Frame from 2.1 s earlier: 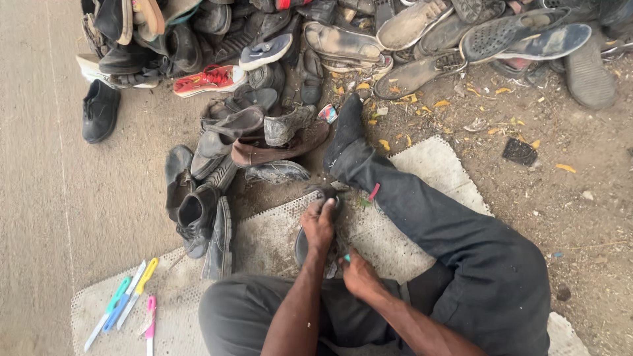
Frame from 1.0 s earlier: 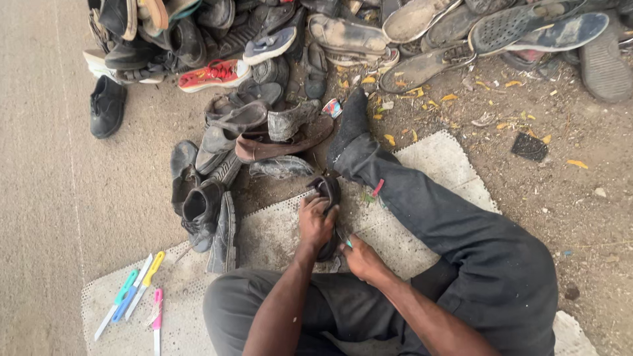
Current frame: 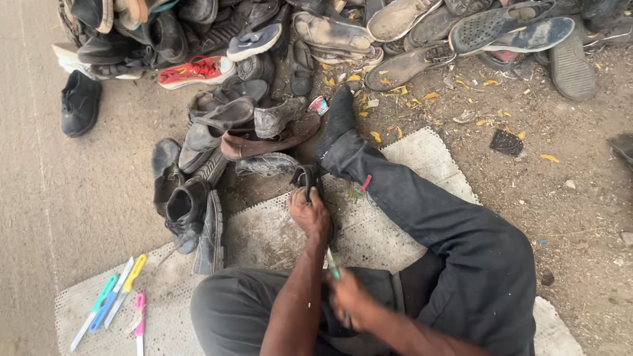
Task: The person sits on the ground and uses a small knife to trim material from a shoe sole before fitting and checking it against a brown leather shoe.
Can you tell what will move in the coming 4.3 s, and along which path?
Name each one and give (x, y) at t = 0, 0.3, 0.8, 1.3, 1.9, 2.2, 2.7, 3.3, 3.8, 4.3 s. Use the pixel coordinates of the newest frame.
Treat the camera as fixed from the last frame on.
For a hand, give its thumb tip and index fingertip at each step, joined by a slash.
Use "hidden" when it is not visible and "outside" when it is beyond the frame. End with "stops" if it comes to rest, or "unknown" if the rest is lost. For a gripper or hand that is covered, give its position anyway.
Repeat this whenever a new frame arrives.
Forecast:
small knife with teal handle: (331, 264) (338, 282) (514, 207) (347, 242) (340, 222) (338, 222) (342, 224) (345, 250) (346, 225) (339, 215)
black strap shoe with black sole: (315, 203) (320, 208) (290, 227) (288, 220) (291, 226) (292, 227) (303, 226) (308, 215) (313, 223) (316, 223)
left hand: (313, 190)/(312, 193) (315, 190)/(312, 197) (283, 204)/(261, 203) (323, 234)/(313, 206) (319, 217)/(310, 208) (319, 214)/(311, 209) (324, 208)/(319, 205) (308, 184)/(300, 191) (327, 191)/(310, 182) (319, 187)/(313, 184)
right hand: (330, 279)/(325, 281) (333, 286)/(336, 282) (494, 223)/(490, 221) (360, 262)/(356, 263) (341, 226)/(341, 228) (338, 231)/(343, 236) (341, 229)/(341, 238) (346, 253)/(348, 261) (350, 233)/(353, 240) (339, 219)/(340, 226)

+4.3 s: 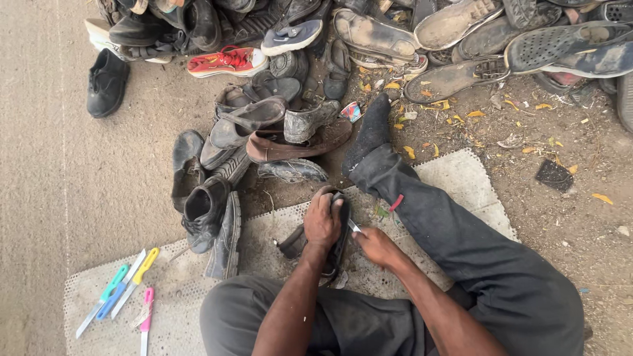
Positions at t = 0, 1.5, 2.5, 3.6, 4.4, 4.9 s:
small knife with teal handle: (355, 227) (352, 263) (346, 254) (390, 216) (565, 111) (310, 161)
left hand: (339, 199)/(332, 194) (281, 185)/(284, 188) (325, 243)/(315, 211) (381, 248)/(362, 219) (303, 213)/(297, 215) (302, 211)/(297, 211)
right hand: (355, 233)/(355, 239) (360, 280)/(358, 280) (348, 263)/(342, 244) (389, 238)/(389, 230) (504, 100)/(500, 90) (307, 178)/(321, 162)

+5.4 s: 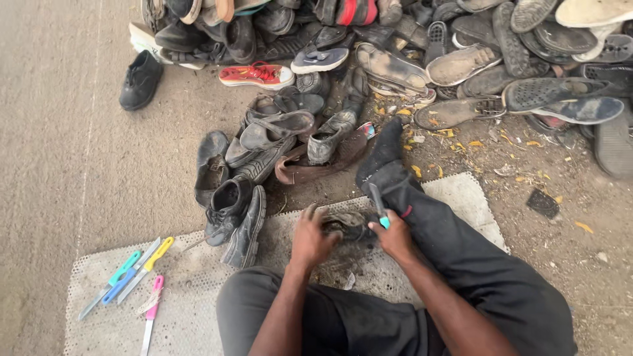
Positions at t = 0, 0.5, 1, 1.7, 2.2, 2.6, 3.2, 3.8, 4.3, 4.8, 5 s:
small knife with teal handle: (380, 208) (378, 270) (344, 235) (354, 262) (359, 259) (356, 250) (369, 238) (355, 219) (349, 212) (363, 212) (365, 213)
dusty black lace-up shoe: (346, 225) (349, 220) (347, 216) (348, 222) (349, 218) (354, 216) (354, 217) (357, 214) stops
left hand: (334, 233)/(322, 208) (335, 248)/(329, 225) (336, 242)/(328, 237) (333, 241)/(330, 236) (330, 242)/(335, 235) (334, 243)/(335, 234) (338, 232)/(332, 228) (337, 219)/(333, 222) (337, 217)/(333, 224) (343, 225)/(340, 224) (349, 230)/(351, 216)
right hand: (370, 224)/(379, 214) (378, 271)/(378, 258) (346, 246)/(352, 247) (358, 276)/(366, 276) (365, 268)/(371, 269) (359, 262)/(365, 265) (372, 251)/(374, 250) (354, 227)/(361, 224) (350, 226)/(357, 215) (354, 231)/(358, 224) (354, 233)/(362, 219)

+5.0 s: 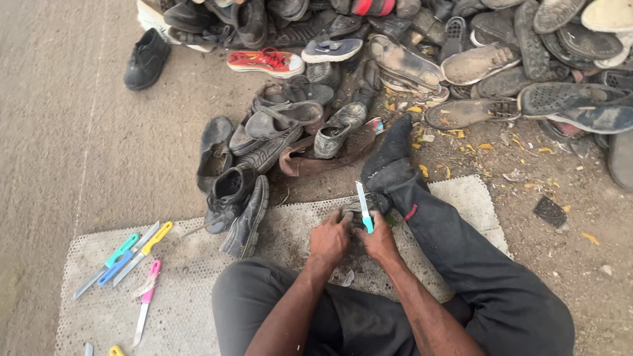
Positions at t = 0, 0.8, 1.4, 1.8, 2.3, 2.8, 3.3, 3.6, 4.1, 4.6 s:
small knife with teal handle: (364, 210) (384, 204) (379, 211) (379, 214) (379, 215) (385, 219) (369, 227) (379, 218) (363, 244) (358, 257)
dusty black lace-up shoe: (358, 211) (358, 211) (354, 215) (352, 226) (352, 223) (349, 226) (350, 223) stops
left hand: (347, 226)/(349, 213) (360, 226)/(343, 211) (363, 233)/(341, 214) (349, 239)/(344, 225) (351, 244)/(344, 228) (343, 220)/(333, 215) (510, 355)/(519, 293) (373, 245)/(359, 223) (345, 248)/(344, 240) (346, 240)/(339, 236)
right hand: (352, 230)/(360, 216) (363, 218)/(387, 213) (360, 225)/(380, 218) (360, 223)/(376, 222) (365, 224)/(376, 223) (368, 231)/(376, 229) (361, 246)/(365, 238) (379, 235)/(380, 233) (373, 259)/(377, 261) (360, 272)/(366, 266)

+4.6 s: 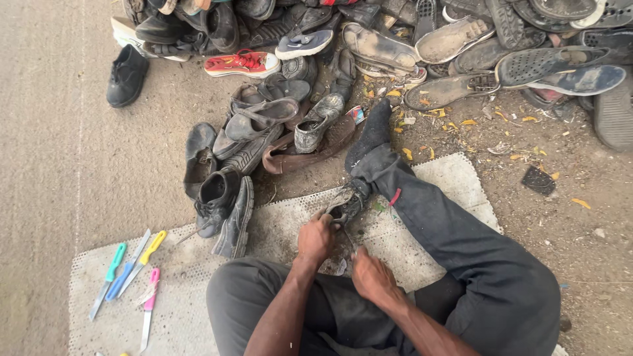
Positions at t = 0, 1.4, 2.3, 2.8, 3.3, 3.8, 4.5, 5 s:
small knife with teal handle: (351, 243) (348, 253) (356, 252) (367, 235) (365, 240) (361, 248) (356, 254) (365, 251)
dusty black lace-up shoe: (346, 207) (347, 205) (349, 207) (319, 212) (322, 211) (326, 209) (328, 212) (317, 224)
left hand: (338, 228)/(330, 225) (352, 226)/(347, 221) (348, 242)/(344, 235) (360, 233)/(354, 230) (357, 224)/(357, 223) (359, 229)/(361, 227) (362, 224)/(363, 222) (360, 212)/(353, 209)
right hand: (354, 258)/(361, 251) (346, 261)/(345, 272) (354, 255)/(353, 267) (365, 238)/(371, 250) (363, 247)/(366, 257) (360, 255)/(363, 268) (353, 259)/(352, 272) (361, 256)/(360, 264)

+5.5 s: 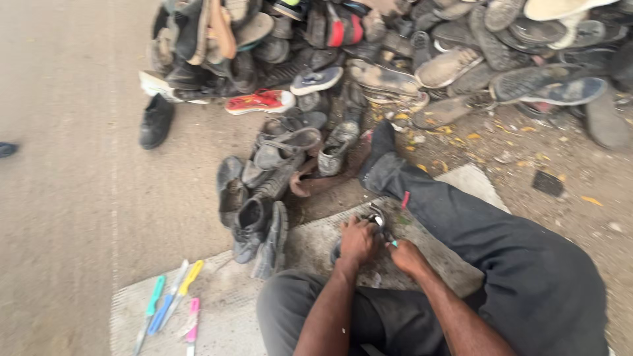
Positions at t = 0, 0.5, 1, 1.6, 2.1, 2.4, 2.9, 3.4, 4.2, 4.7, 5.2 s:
small knife with teal handle: (391, 239) (388, 233) (381, 248) (382, 231) (373, 251) (378, 248) (375, 256) (376, 242) (377, 264) (394, 226) (389, 230)
dusty black lace-up shoe: (356, 237) (359, 231) (355, 225) (359, 222) (356, 225) (357, 223) (350, 219) (352, 210) (344, 207) (351, 219) (351, 219)
left hand: (380, 237)/(375, 230) (382, 227)/(377, 222) (371, 209)/(364, 206) (362, 206)/(361, 210) (358, 205)/(355, 208) (361, 199)/(358, 204) (342, 195)/(342, 203) (369, 214)/(350, 197) (360, 207)/(338, 197) (363, 225)/(342, 226) (381, 226)/(365, 201)
right hand: (388, 243)/(388, 249) (387, 236)/(391, 248) (382, 253)/(382, 265) (381, 235)/(383, 240) (376, 261)/(374, 270) (375, 252)/(375, 264) (377, 266)/(379, 275) (379, 246)/(383, 260) (374, 268)/(374, 281) (398, 233)/(402, 237) (391, 241)/(395, 250)

